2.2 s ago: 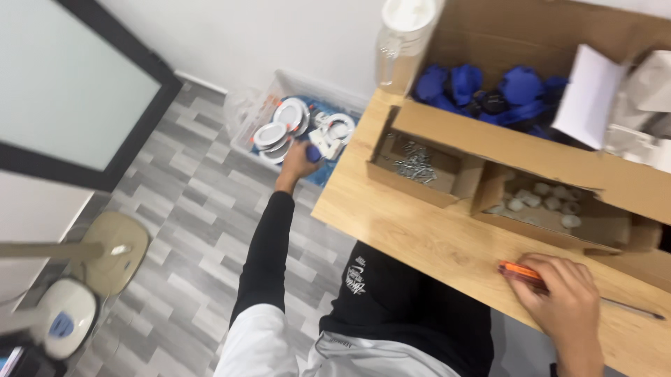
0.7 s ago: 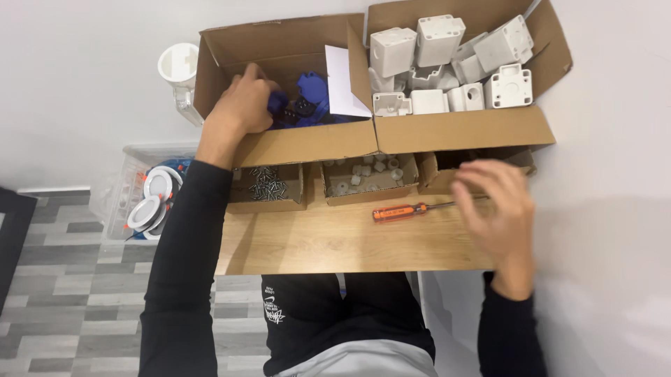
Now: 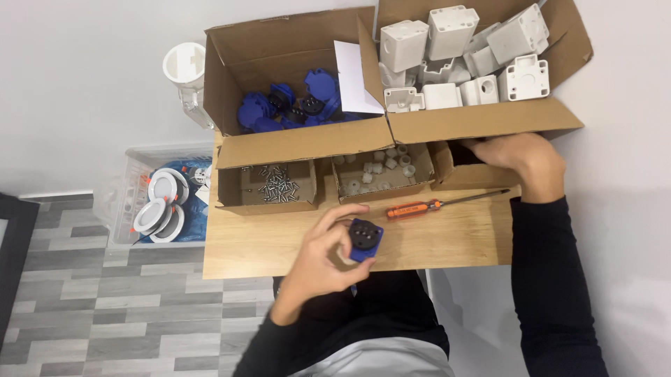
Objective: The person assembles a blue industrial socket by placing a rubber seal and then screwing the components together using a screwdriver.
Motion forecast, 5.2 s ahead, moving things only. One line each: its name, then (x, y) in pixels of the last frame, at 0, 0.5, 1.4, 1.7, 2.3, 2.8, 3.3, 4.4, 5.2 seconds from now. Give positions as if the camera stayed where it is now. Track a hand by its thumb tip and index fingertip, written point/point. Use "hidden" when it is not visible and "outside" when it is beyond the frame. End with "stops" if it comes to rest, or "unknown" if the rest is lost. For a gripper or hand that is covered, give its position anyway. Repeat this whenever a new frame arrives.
black rubber seal: hidden hidden (389, 241) (377, 242) (369, 230) (369, 232) (369, 232) (370, 239) (369, 239)
left hand: (370, 261)/(349, 257) (386, 259)/(364, 240) (376, 250)/(372, 234) (368, 245)/(369, 247) (362, 239)/(366, 240) (361, 239)/(367, 239) (361, 239)/(366, 240) (359, 248)/(363, 250) (370, 261)/(369, 217)
right hand: (454, 135)/(477, 108) (475, 143)/(477, 142) (401, 242)/(397, 246) (383, 244)/(380, 247) (385, 237)/(380, 238) (385, 238)/(379, 239) (382, 237)/(378, 237) (386, 243)/(381, 248) (389, 244)/(380, 245)

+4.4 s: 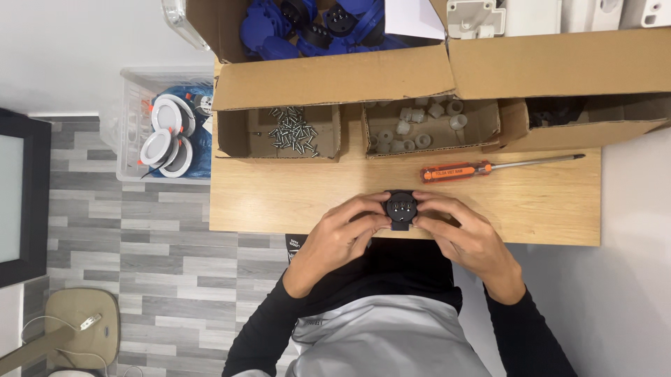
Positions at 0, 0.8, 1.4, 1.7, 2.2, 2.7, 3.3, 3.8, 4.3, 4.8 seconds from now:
blue socket with black terminal core: (401, 209) (399, 209) (395, 209) (387, 210) (387, 208) (390, 211) (383, 207) (378, 204) (365, 208) (360, 203)
black rubber seal: (401, 212) (399, 211) (395, 211) (387, 212) (387, 210) (389, 213) (384, 209) (380, 205) (367, 210) (361, 203)
white plastic socket housing: outside outside outside outside outside outside outside outside (524, 183) (443, 226)
left hand: (386, 222)/(391, 225) (396, 234)/(402, 185) (396, 236)/(397, 185) (391, 236)/(383, 186) (394, 231)/(382, 185) (391, 231)/(386, 190) (388, 227)/(376, 190) (379, 224)/(375, 185) (375, 235)/(360, 183) (366, 236)/(353, 176)
right hand: (419, 218)/(412, 223) (422, 219)/(412, 220) (413, 229)/(407, 222) (431, 192)/(426, 182) (411, 200)/(403, 193) (409, 198)/(402, 195) (490, 73)/(491, 68) outside (494, 212)/(521, 133) (412, 257)/(433, 189)

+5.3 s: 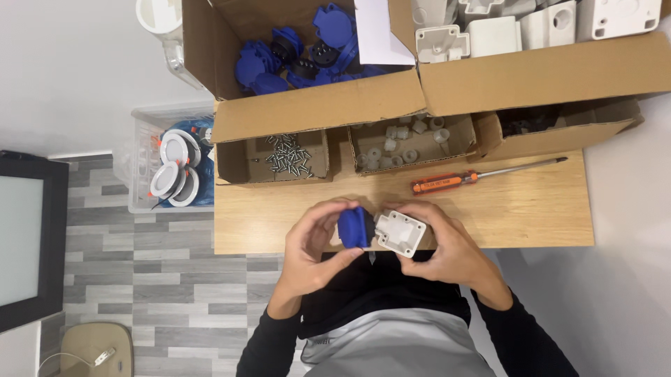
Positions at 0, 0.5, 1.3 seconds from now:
blue socket with black terminal core: (355, 227) (398, 236) (398, 233)
left hand: (363, 255)/(345, 203) (405, 257)/(409, 223) (409, 256)/(409, 224)

